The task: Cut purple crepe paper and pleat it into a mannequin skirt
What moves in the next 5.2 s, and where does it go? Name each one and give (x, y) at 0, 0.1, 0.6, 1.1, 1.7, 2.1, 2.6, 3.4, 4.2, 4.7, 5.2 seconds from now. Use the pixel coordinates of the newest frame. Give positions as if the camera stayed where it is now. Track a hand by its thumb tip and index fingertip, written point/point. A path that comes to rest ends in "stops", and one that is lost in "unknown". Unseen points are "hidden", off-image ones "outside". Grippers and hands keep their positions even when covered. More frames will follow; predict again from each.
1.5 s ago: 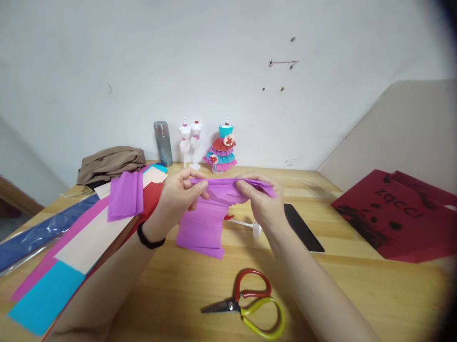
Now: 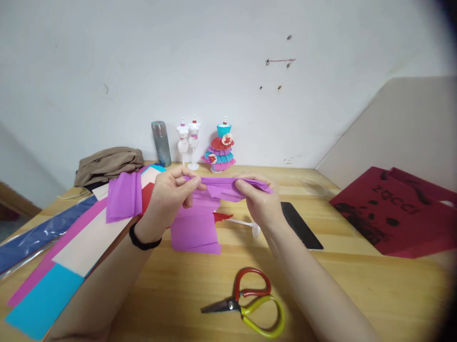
right hand: (232, 182)/(235, 181) (234, 181)/(236, 181) (245, 173)/(244, 184) (242, 181)/(230, 180) (233, 181)/(234, 179) (232, 180)/(235, 180) (234, 180)/(235, 181) (236, 177)/(238, 180) (238, 173)/(243, 180) stops

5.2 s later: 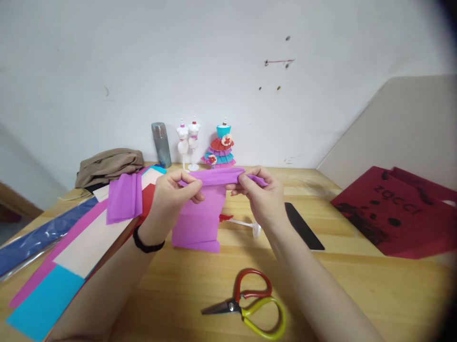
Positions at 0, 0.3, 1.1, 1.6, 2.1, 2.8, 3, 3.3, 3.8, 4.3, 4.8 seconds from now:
left hand: (205, 183)/(197, 188) (201, 182)/(194, 187) (199, 180)/(193, 180) (196, 179)/(197, 169) (193, 179)/(199, 180) (197, 179)/(195, 179) (199, 180)/(197, 180) (200, 180)/(196, 180) (197, 180)/(197, 182) (199, 180)/(195, 182) (206, 183)/(199, 174)
right hand: (236, 174)/(244, 181) (236, 176)/(247, 178) (240, 177)/(244, 175) (240, 177)/(242, 169) (240, 177)/(240, 173) (241, 176)/(239, 175) (242, 176)/(239, 175) (242, 176)/(240, 176) (238, 177)/(245, 183) stops

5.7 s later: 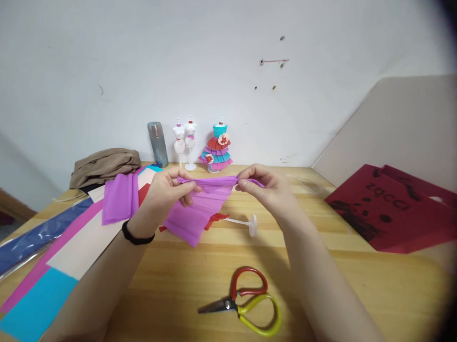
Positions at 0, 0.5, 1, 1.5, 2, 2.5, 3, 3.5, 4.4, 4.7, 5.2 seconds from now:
left hand: (200, 184)/(191, 183) (203, 191)/(198, 189) (207, 196)/(202, 186) (208, 195)/(200, 177) (209, 189)/(203, 193) (197, 177)/(191, 181) (204, 183)/(197, 188) (206, 184)/(200, 187) (204, 184)/(199, 185) stops
right hand: (237, 181)/(241, 184) (226, 197)/(225, 189) (228, 190)/(231, 195) (228, 190)/(230, 195) (227, 189)/(226, 193) (250, 188)/(244, 152) (227, 185)/(223, 177) (227, 182)/(228, 180) (226, 180)/(228, 184) (227, 180)/(230, 178) (226, 181)/(231, 180)

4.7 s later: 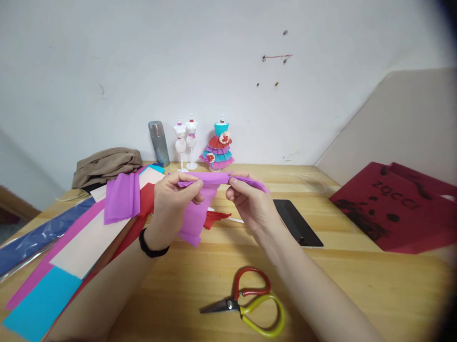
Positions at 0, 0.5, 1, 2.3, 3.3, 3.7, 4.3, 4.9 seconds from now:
left hand: (203, 182)/(198, 183) (202, 184)/(200, 185) (201, 181)/(199, 177) (193, 179)/(197, 178) (199, 180)/(194, 179) (203, 182)/(196, 172) (206, 185)/(198, 179) (201, 182)/(192, 180)

